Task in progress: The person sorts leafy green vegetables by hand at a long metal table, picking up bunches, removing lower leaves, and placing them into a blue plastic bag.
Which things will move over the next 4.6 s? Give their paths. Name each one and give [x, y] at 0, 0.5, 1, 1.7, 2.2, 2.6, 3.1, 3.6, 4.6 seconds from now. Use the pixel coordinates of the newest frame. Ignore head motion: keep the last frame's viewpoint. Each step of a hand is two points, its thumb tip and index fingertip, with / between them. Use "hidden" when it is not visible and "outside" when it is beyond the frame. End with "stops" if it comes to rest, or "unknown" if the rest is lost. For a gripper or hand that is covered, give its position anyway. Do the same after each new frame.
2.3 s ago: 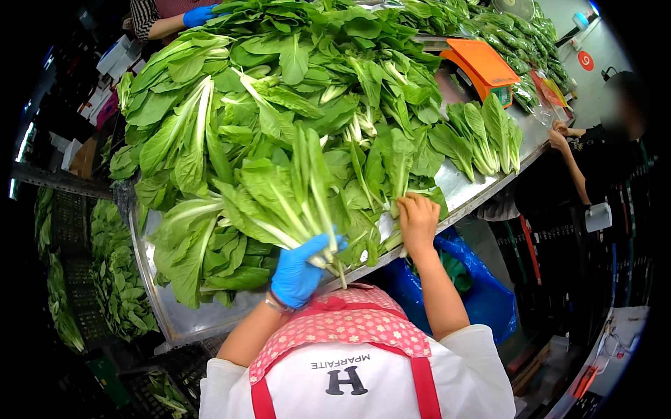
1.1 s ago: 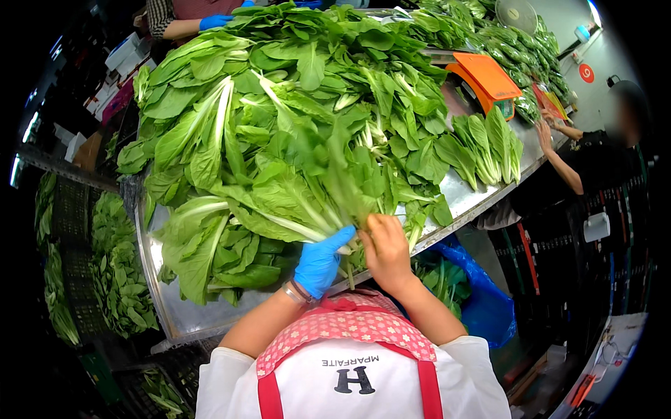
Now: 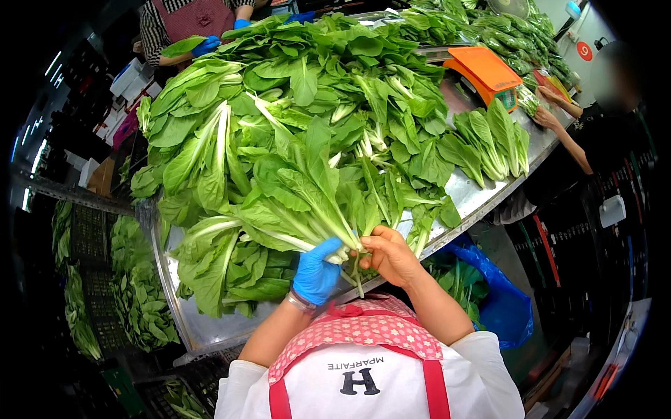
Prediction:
bunch of bok choy: [296, 201] [295, 197] [289, 192] [413, 179] [490, 136] stops
small bok choy stalk: [325, 178] [328, 168] [324, 156] hidden hidden hidden hidden hidden hidden
handful of loose green leaves: [398, 204] [398, 204] [398, 204] [398, 204] [398, 204] [398, 204] [387, 221] [381, 217] [468, 258]
left hand: [336, 240]/[340, 224] [337, 236]/[335, 219] [339, 235]/[333, 218] [393, 274]/[373, 219] [360, 264]/[355, 242] [347, 283]/[344, 273] [362, 277]/[352, 246] [378, 277]/[370, 245] [371, 275]/[376, 258]
right hand: [365, 240]/[359, 235] [361, 240]/[359, 232] [386, 232]/[404, 215] [393, 211]/[399, 200] [471, 152]/[496, 138] [465, 171]/[479, 153] [385, 239]/[393, 212] [360, 233]/[372, 201] [466, 260]/[479, 254]

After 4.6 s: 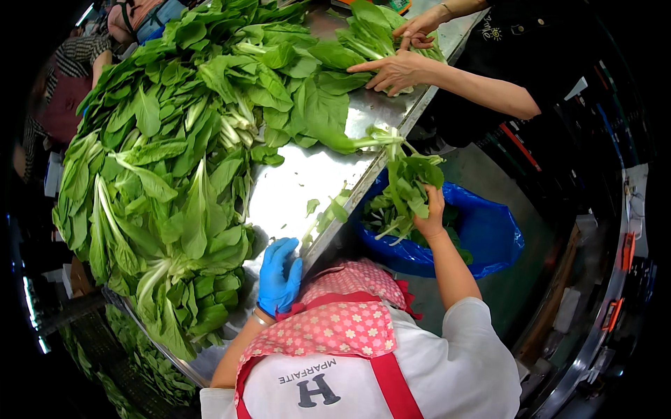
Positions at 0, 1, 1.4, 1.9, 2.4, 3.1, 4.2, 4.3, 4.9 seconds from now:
handful of loose green leaves: [407, 194] [411, 220] stops
broad bok choy leaf: [351, 139] [390, 177] [360, 174] [353, 189] [329, 220] [346, 211] hidden hidden hidden
left hand: [300, 260]/[297, 241] [344, 172]/[364, 152] [316, 180]/[331, 155] [310, 191]/[314, 166] [291, 243]/[296, 216] [288, 288]/[285, 269] [296, 282]/[295, 265] [294, 283]/[291, 264] [226, 276]/[222, 253]
right hand: [408, 196]/[419, 183] [421, 231]/[423, 219] [390, 196]/[401, 170] [383, 196]/[385, 187] [344, 194]/[334, 176] [283, 226]/[290, 179] [448, 210]/[441, 196] [416, 218]/[407, 205] [218, 206]/[210, 196]

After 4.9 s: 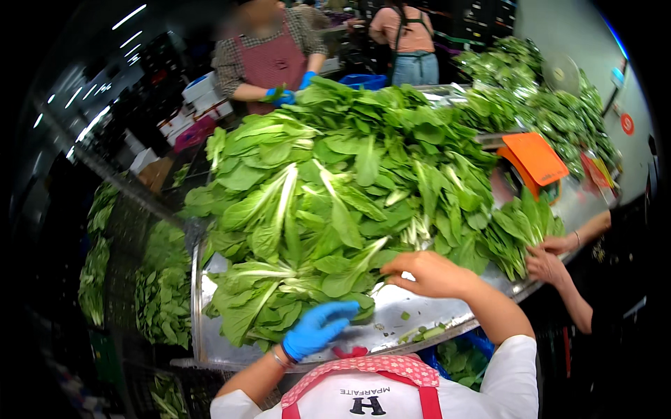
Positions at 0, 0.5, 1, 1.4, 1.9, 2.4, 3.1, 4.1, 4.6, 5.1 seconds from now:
large bundle of bok choy: [267, 138] [267, 138] [260, 139] [245, 122] [320, 61] [457, 248] stops
long-stemmed bok choy plant: [270, 207] [270, 207] [279, 217] [275, 216] [264, 205] [374, 247] [397, 272] [393, 281] [384, 282] [409, 281]
single bok choy leaf: hidden hidden hidden hidden hidden hidden hidden [424, 268] [424, 363] [452, 315]
left hand: [343, 322]/[350, 305] [286, 240]/[250, 198] [276, 243]/[269, 200] [268, 241]/[261, 204] [234, 229]/[237, 191] [365, 258]/[397, 263] [366, 300]/[390, 281] [397, 326]/[389, 324] [387, 328]/[381, 318] [393, 332]/[393, 319]
right hand: [391, 282]/[386, 270] [283, 166]/[260, 134] [262, 174]/[241, 144] [265, 127]/[254, 108] [339, 40]/[340, 34] [466, 210]/[473, 208] [428, 308]/[434, 294] [400, 330]/[403, 320] [388, 335]/[395, 336] [402, 333]/[401, 329]

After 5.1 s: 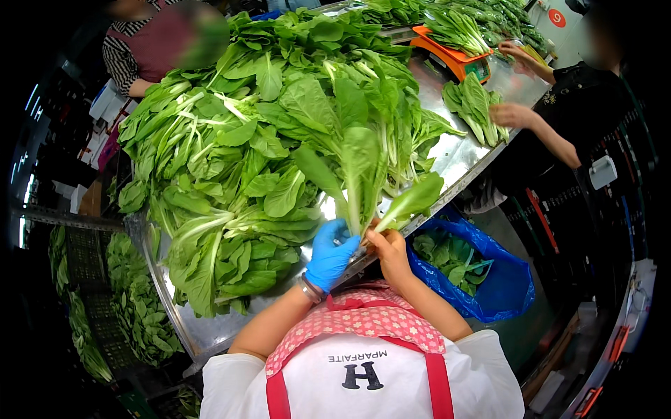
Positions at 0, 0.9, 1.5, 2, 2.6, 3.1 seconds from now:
long-stemmed bok choy plant: [351, 178] [308, 191] [259, 168] [207, 214] hidden hidden
single bok choy leaf: [412, 201] [411, 257] hidden hidden hidden hidden
leafy bok choy plant: [325, 110] [325, 110] [325, 110] [323, 122] [329, 158] [347, 170]
left hand: [357, 239]/[351, 225] [351, 230]/[336, 210] [279, 224]/[279, 206] [269, 236]/[274, 222] [342, 225]/[337, 210] [340, 234]/[343, 223]
right hand: [366, 236]/[364, 233] [349, 245]/[350, 231] [426, 229]/[420, 226] [352, 159]/[360, 151] [360, 221]/[364, 210] [356, 228]/[354, 217]

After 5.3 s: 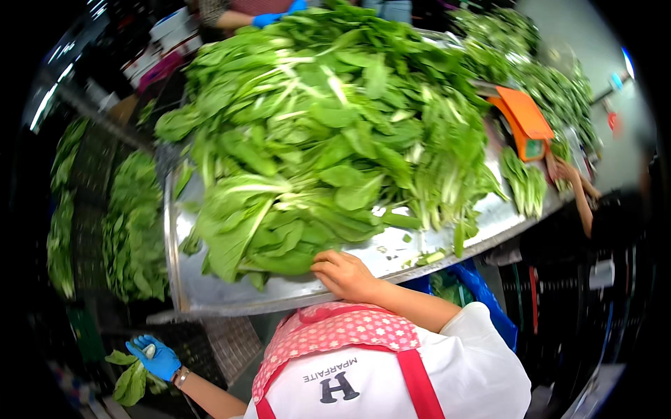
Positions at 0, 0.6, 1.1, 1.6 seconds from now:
white-stemmed bok choy stalk: hidden [297, 185] [345, 196] [330, 187]
small bok choy stalk: hidden [390, 147] [363, 184] [364, 164]
left hand: [133, 348]/[127, 340] [332, 207]/[350, 208] [392, 220]/[401, 218] [380, 210]/[386, 199]
right hand: [318, 276]/[316, 268] [409, 192]/[410, 191] [410, 242]/[402, 240] [437, 197]/[441, 201]

